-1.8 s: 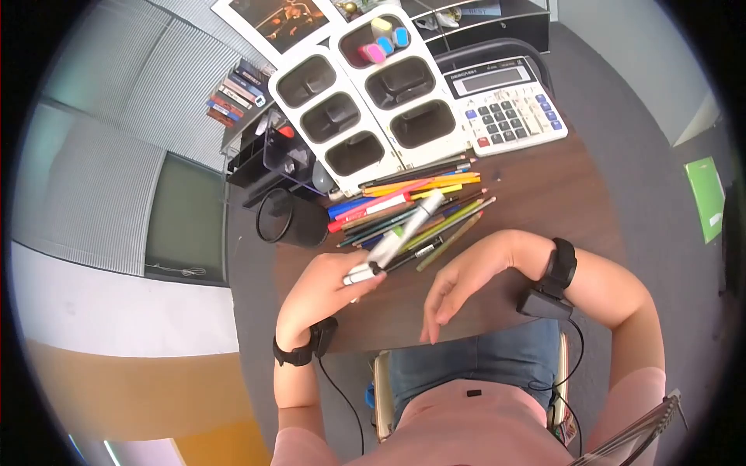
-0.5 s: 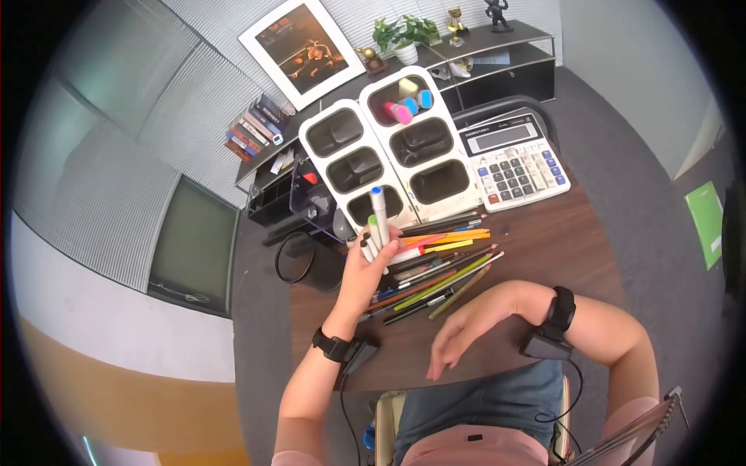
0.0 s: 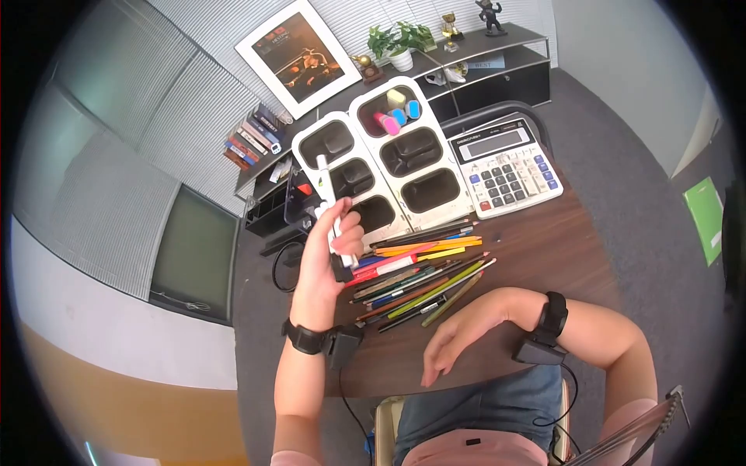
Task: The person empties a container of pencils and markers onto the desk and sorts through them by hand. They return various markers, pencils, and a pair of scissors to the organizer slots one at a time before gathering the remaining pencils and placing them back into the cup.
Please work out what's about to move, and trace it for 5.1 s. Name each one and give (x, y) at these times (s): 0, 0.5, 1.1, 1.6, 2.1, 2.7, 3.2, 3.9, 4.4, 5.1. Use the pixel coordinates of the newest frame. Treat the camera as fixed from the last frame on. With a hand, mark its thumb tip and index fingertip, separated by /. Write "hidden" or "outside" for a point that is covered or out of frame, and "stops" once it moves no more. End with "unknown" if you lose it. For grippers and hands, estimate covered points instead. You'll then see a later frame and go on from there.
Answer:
white marker with blue end: (330, 200) (321, 155) (330, 144) (324, 144) (330, 130) (334, 134) (344, 135) (346, 128) (347, 135) (355, 134)
short white marker with black cap: (339, 256) (320, 180) (328, 162) (322, 160) (318, 161) (314, 163) hidden hidden hidden hidden
left hand: (334, 202)/(347, 203) (306, 145)/(335, 130) (309, 145)/(346, 130) (309, 151)/(337, 134) (314, 147)/(334, 131) (303, 151)/(335, 135) (310, 153)/(346, 143) (298, 138)/(335, 130) (294, 135)/(326, 131) (365, 133)/(357, 116)

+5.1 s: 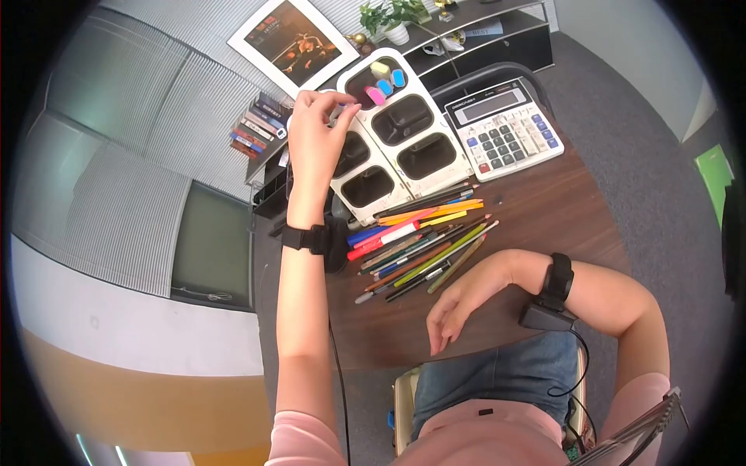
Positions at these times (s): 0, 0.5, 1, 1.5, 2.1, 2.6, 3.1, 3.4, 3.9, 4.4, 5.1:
white marker with blue end: (344, 110) (322, 135) (308, 130) (315, 136) (324, 141) stops
white marker with red cap: (385, 240) (385, 240) (385, 240) (385, 240) (385, 240) (396, 238) (339, 181) (292, 131) (322, 133) (337, 116) (339, 119)
left hand: (351, 106)/(342, 92) (329, 144)/(315, 141) (289, 144)/(279, 139) (313, 147)/(298, 132) (384, 241)/(384, 226) (385, 247)/(384, 234) (334, 187)/(327, 176) (287, 134)/(276, 124) (309, 147)/(294, 126) (334, 120)/(338, 108) (335, 122)/(334, 113)

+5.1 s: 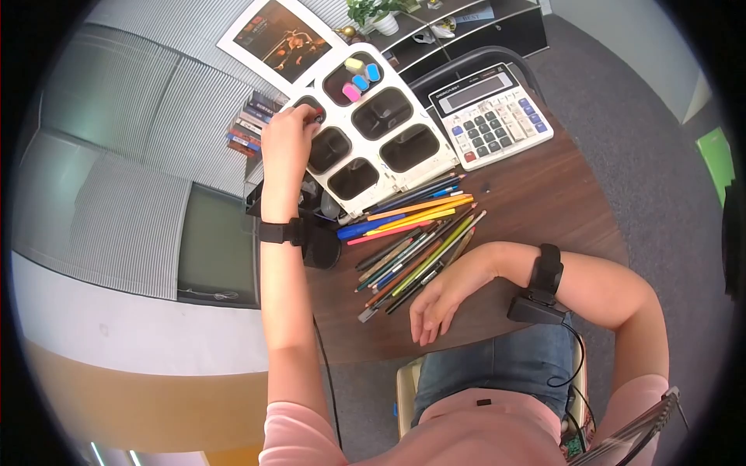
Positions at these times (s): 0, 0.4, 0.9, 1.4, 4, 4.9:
white marker with blue end: (282, 150) (282, 150) (282, 150) (275, 147) (298, 140) (298, 140)
short white marker with black cap: hidden (294, 126) (323, 157) (336, 153) stops
thick blue marker: (367, 226) (367, 226) (367, 226) (367, 226) (338, 167) (276, 152)
left hand: (313, 122)/(311, 113) (287, 137)/(275, 130) (317, 175)/(309, 168) (273, 152)/(256, 137) (334, 178)/(325, 165) (270, 161)/(261, 157)

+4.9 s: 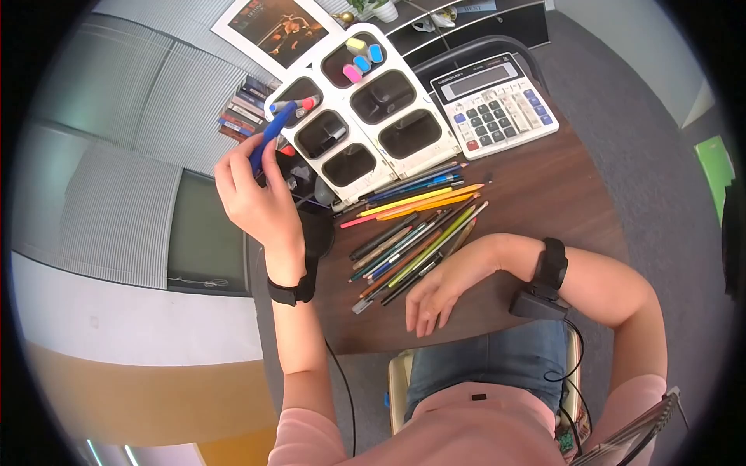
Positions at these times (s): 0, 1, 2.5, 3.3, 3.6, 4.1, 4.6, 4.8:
thick blue marker: (272, 134) (298, 109) stops
black marker: (378, 240) (378, 240) (254, 122) hidden hidden hidden hidden hidden
light blue pen: (422, 185) (422, 185) (422, 185) (422, 185) (422, 185) (422, 185) (439, 198) (435, 215)
bunch of yellow, pink and dark pencils: (416, 202) (416, 202) (416, 202) (416, 202) (416, 202) (446, 205) (444, 206) (440, 190)
left hand: (266, 143)/(256, 138) (391, 207)/(393, 182) (257, 139)/(242, 134) (300, 123)/(294, 113) (383, 201)/(375, 186) (422, 225)/(420, 188) (411, 227)/(407, 199) (411, 217)/(409, 199)

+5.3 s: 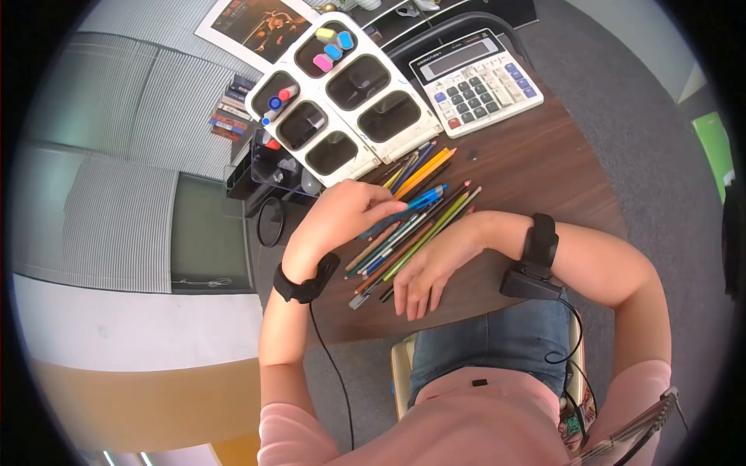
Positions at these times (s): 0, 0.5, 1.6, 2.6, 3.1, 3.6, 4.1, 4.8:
bunch of yellow, pink and dark pencils: (414, 172) (410, 175) (407, 176) (373, 165) (185, 239) (229, 236) (270, 239) (270, 239)
thin grey pencil: hidden hidden hidden (341, 252) (341, 252) (341, 252) (341, 252) (357, 222)
left hand: (399, 209)/(387, 207) (402, 199)/(388, 165) (397, 195)/(392, 164) (395, 171)/(384, 156) (160, 206)/(185, 231) (219, 207)/(232, 217) (195, 228)/(192, 232) (352, 237)/(346, 228)

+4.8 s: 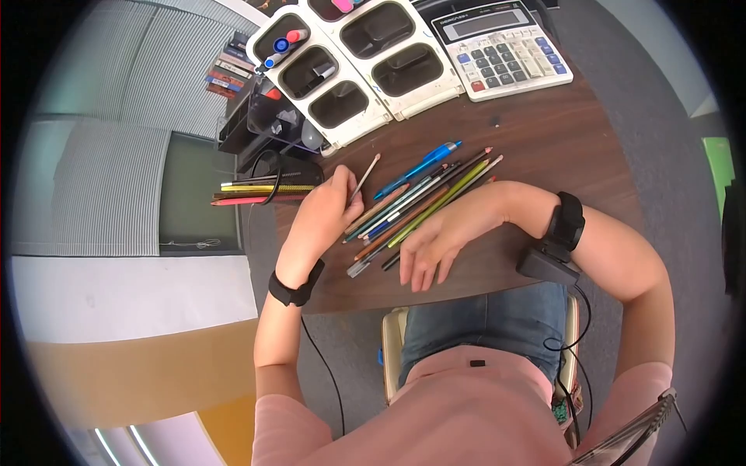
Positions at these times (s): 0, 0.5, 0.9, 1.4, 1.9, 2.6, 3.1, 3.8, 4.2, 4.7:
thin grey pencil: (362, 179) (369, 143) (369, 143) (369, 143) (369, 143) (369, 143) hidden hidden hidden hidden
lime green and grey pencils: (438, 202) (438, 202) (438, 202) (438, 202) (441, 191) (445, 166) (355, 144) (371, 147) (353, 142) (386, 152)
black pen with white label: hidden hidden hidden (420, 237) (407, 218) (405, 233) stops
clear pen with blue cap: hidden hidden (421, 177) (401, 210) stops
clear grey pen: (373, 256) (373, 256) (390, 214) (380, 233) stops
bunch of brown, teal and dark pencils: (403, 204) (414, 198) (404, 174) (389, 162) stops
left hand: (355, 196)/(350, 185) (389, 199)/(389, 173) (383, 203)/(380, 178) (406, 239)/(394, 216) (404, 224)/(405, 199) (432, 178)/(430, 165) (359, 157)/(344, 156) (375, 167)/(372, 153) (363, 156)/(366, 168) (386, 176)/(375, 157)
right hand: (417, 271)/(410, 282) (418, 270)/(410, 282) (417, 271)/(409, 283) (437, 303)/(419, 310) (439, 318)/(424, 328) (438, 315)/(423, 326) (437, 314)/(421, 325) (434, 313)/(419, 323) stops

